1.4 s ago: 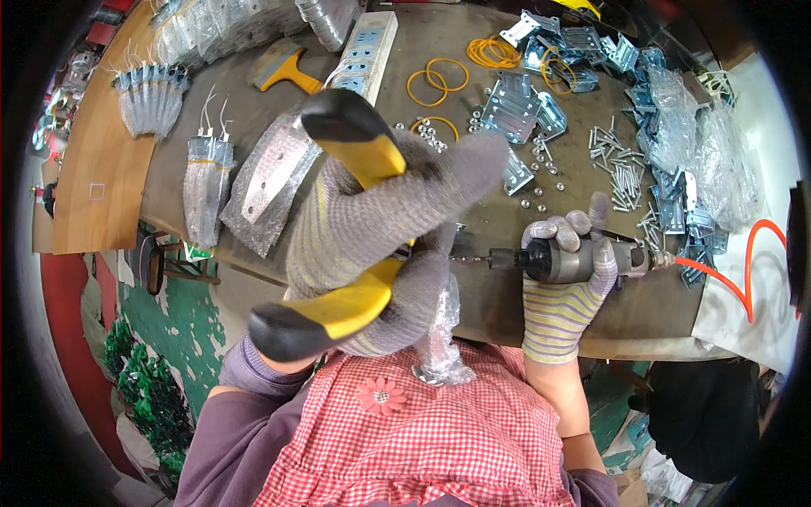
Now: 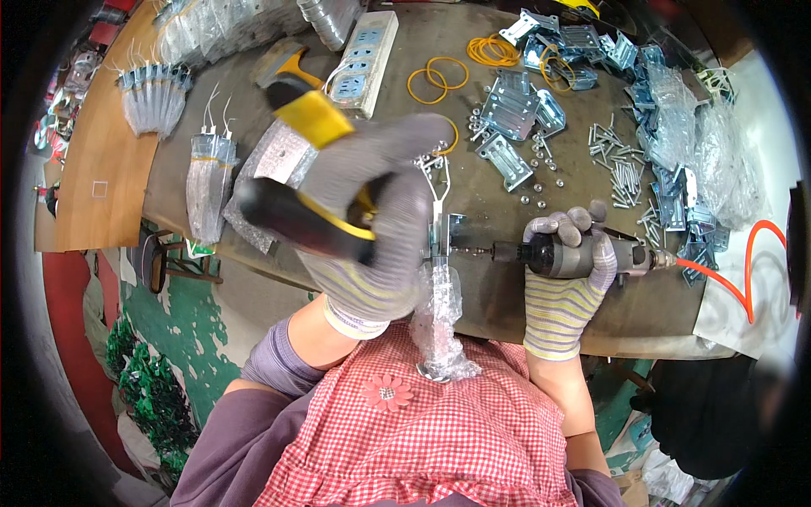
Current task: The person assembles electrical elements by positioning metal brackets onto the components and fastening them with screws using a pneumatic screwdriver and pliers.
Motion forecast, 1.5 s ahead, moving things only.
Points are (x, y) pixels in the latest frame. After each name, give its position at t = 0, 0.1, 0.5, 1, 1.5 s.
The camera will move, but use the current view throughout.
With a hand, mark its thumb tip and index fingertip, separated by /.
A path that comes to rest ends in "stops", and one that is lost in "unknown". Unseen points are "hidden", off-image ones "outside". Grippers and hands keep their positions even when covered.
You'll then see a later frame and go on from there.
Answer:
yellow and black pliers: (336, 184) (317, 192) (323, 194) (344, 176) (337, 111)
left hand: (404, 182)/(403, 125) (385, 180)/(374, 122) (403, 189)/(386, 127) (442, 180)/(415, 115) (368, 132)/(343, 109)

